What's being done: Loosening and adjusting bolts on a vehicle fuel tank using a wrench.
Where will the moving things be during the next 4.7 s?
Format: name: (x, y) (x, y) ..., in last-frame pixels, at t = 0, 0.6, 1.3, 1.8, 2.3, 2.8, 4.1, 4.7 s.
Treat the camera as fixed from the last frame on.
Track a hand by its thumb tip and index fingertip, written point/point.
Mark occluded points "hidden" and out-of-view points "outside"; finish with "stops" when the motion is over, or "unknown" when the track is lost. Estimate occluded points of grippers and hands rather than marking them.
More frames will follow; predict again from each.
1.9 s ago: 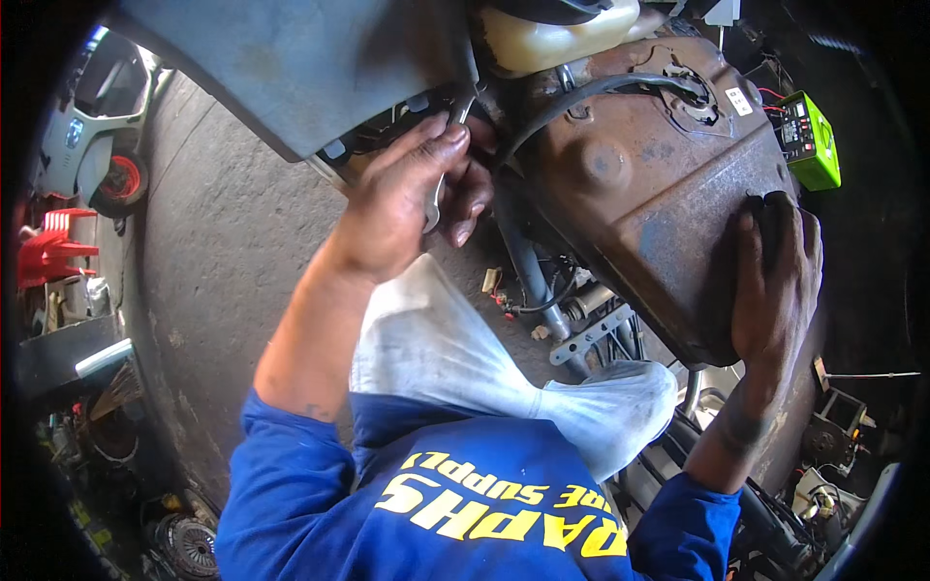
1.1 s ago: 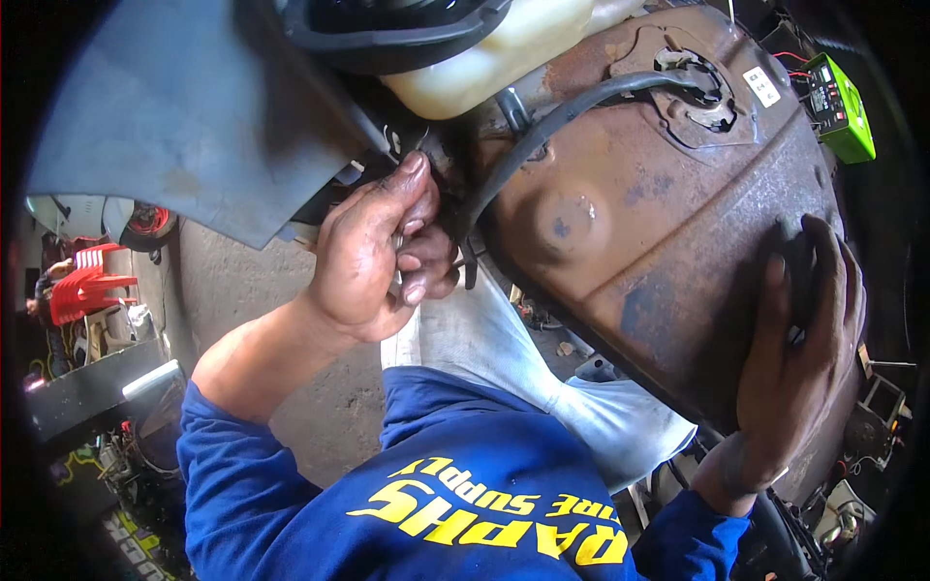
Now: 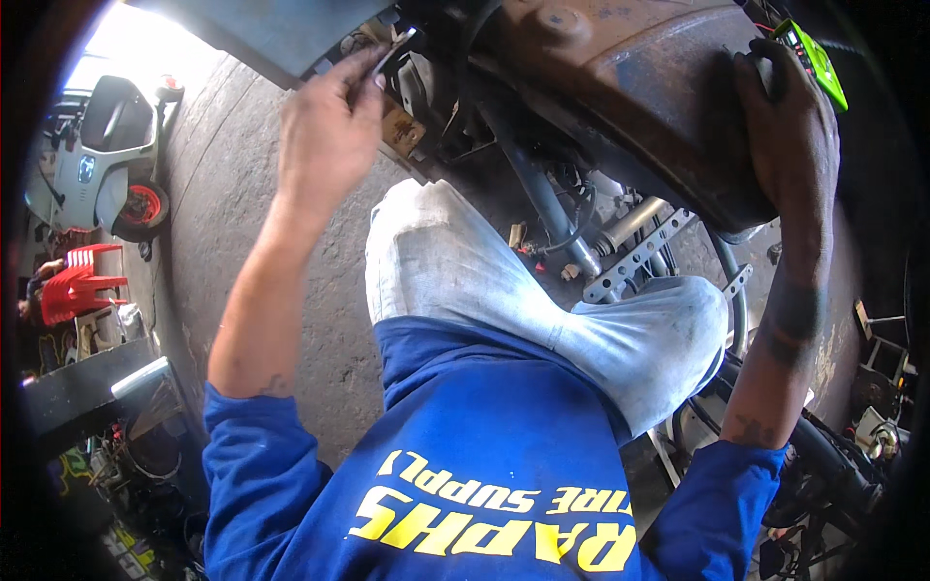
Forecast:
silver combination wrench: (378, 67) (356, 37) (393, 35) (399, 33) (411, 36) (429, 48) (419, 48) (418, 39)
left hand: (376, 79)/(376, 53) (365, 47)/(358, 22) (397, 51)/(391, 41) (402, 53)/(396, 38) (421, 40)/(416, 29) (430, 55)/(419, 43) (426, 53)/(427, 37) (413, 46)/(421, 41)
right hand: (748, 63)/(763, 46) (720, 45)/(743, 30) (725, 44)/(753, 31) (723, 48)/(751, 38) (722, 54)/(753, 46) (731, 62)/(758, 48) (736, 54)/(758, 41) (547, 26)/outside

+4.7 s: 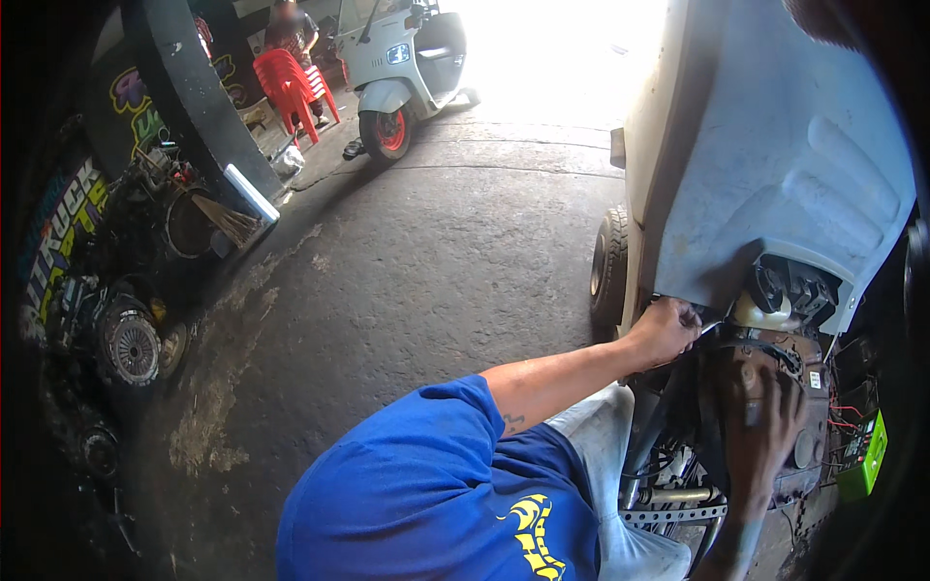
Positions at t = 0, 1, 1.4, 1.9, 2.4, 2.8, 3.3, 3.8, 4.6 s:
silver combination wrench: (700, 331) (686, 328) (682, 331) (675, 315) (668, 313) (680, 330) (693, 352) (692, 344) (668, 314)
left hand: (697, 333)/(699, 332) (679, 335)/(685, 328) (678, 332)/(678, 332) (667, 317)/(668, 318) (665, 303)/(666, 303) (676, 354)/(677, 353) (690, 363)/(689, 361) (688, 354)/(694, 353) (661, 313)/(655, 306)
right hand: (751, 391)/(769, 371) (710, 351)/(730, 329) (710, 361)/(733, 339) (722, 354)/(727, 332) (721, 353)/(722, 336) (725, 350)/(727, 328) (712, 360)/(730, 324) (712, 355)/(730, 326) (715, 352)/(728, 330)

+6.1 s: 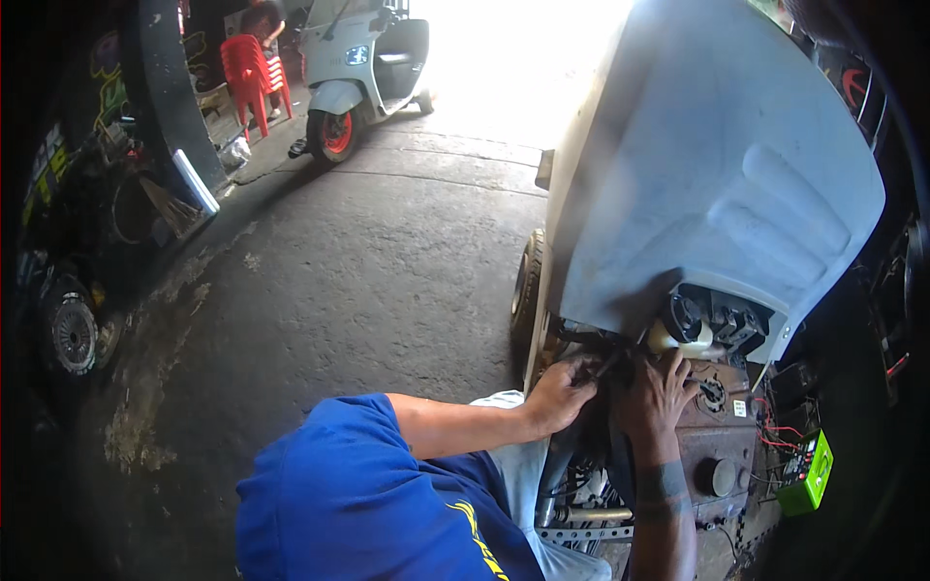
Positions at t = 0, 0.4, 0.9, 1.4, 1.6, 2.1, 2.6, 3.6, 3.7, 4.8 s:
silver combination wrench: (602, 369) (588, 333) (587, 336) (585, 340) (584, 342) (594, 346) (595, 343) (588, 352) (586, 351) hidden
left hand: (595, 386)/(601, 364) (579, 328)/(579, 328) (578, 331)/(578, 330) (574, 333)/(574, 334) (574, 336)/(573, 337) (590, 345)/(593, 343) (593, 343)/(599, 338) (582, 346)/(587, 345) (584, 346)/(590, 347) (583, 377)/(580, 367)
right hand: (630, 378)/(641, 348) (623, 371)/(639, 348) (620, 370)/(639, 349) (617, 373)/(638, 349) (618, 373)/(638, 349) (623, 370)/(641, 353) (621, 371)/(638, 351) (621, 382)/(641, 354) (625, 381)/(641, 355) (612, 340)/(621, 336)

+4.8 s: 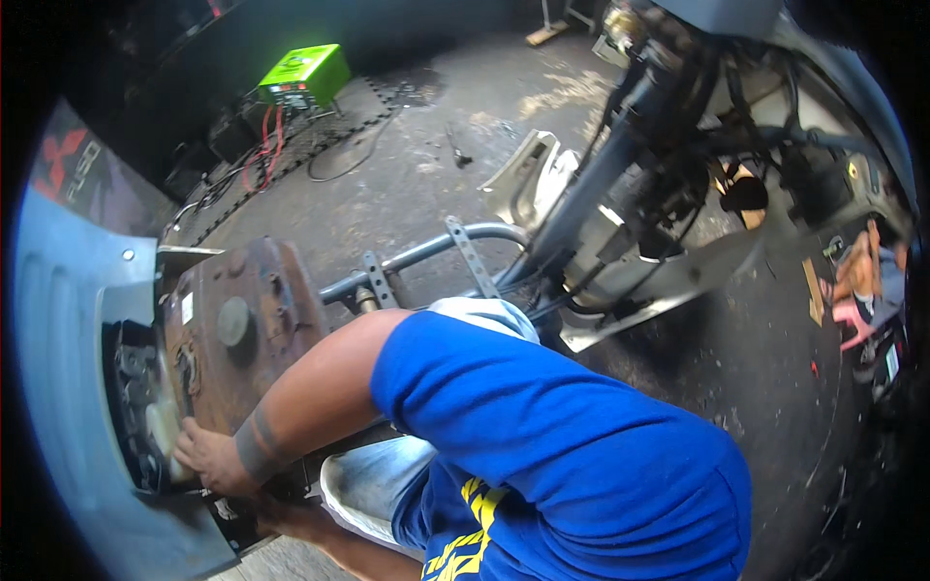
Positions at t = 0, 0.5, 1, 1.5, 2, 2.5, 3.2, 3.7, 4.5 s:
left hand: (264, 484)/(261, 481) (240, 526)/(238, 502) (223, 528)/(222, 510) (251, 494)/(232, 498) (255, 514)/(247, 508) (243, 515)/(235, 509) (244, 517)/(239, 518) (244, 526)/(238, 515) (258, 494)/(245, 497)

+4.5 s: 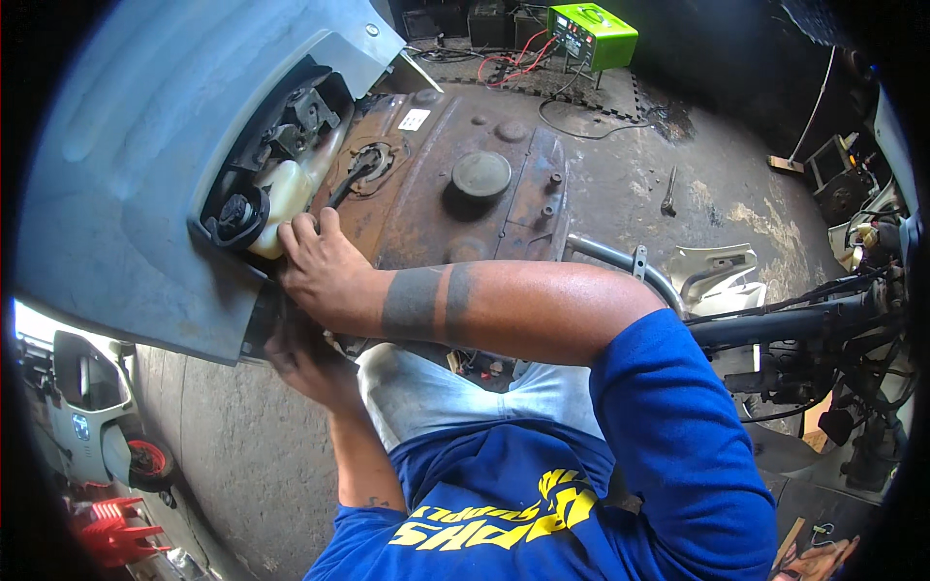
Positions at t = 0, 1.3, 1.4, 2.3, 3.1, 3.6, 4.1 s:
silver combination wrench: (282, 317) (258, 320) (262, 324) (267, 335) (263, 324) (281, 323) (300, 321)
left hand: (311, 326)/(294, 318) (288, 309)/(276, 300) (287, 318)/(276, 310) (267, 357)/(263, 339) (262, 328)/(272, 306) (354, 310)/(335, 309) (302, 316)/(298, 307)
right hand: (308, 291)/(307, 270) (301, 288)/(303, 269) (301, 291)/(301, 270) (308, 301)/(300, 273) (318, 301)/(310, 274) (329, 294)/(300, 263) (334, 284)/(299, 259)

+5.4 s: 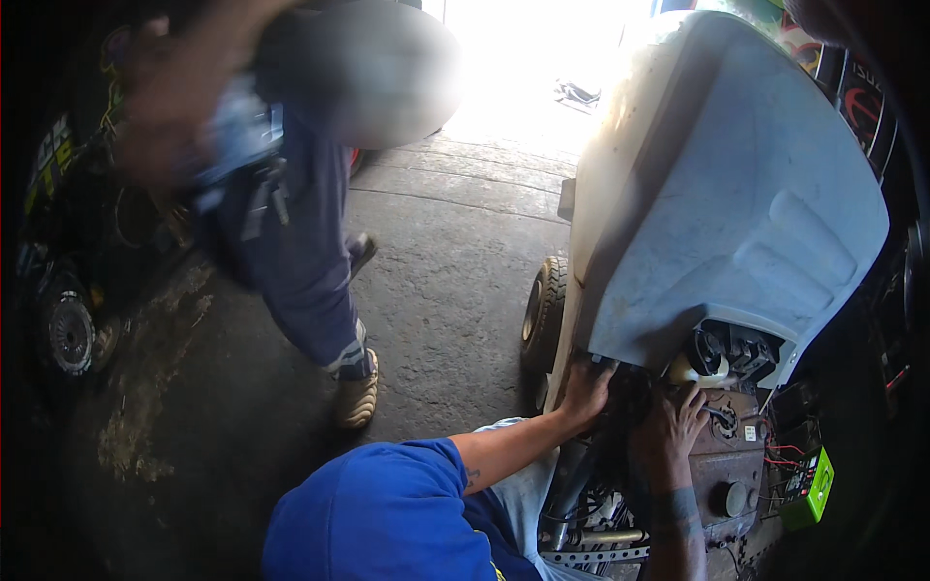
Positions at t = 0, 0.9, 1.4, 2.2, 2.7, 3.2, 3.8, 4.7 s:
silver combination wrench: hidden (605, 372) (607, 360) (608, 392) (599, 351) (605, 361) (590, 340) hidden
left hand: (613, 358)/(613, 347) (598, 373)/(602, 369) (598, 353)/(608, 345) (612, 405)/(615, 386) (588, 348)/(600, 351) (590, 347)/(610, 351) (589, 342)/(598, 339) (593, 340)/(600, 336)
right hand: (641, 400)/(663, 384) (648, 418)/(658, 391) (643, 410)/(650, 397) (640, 410)/(652, 387) (641, 407)/(651, 385) (645, 406)/(655, 387) (642, 404)/(650, 389) (636, 399)/(647, 388)

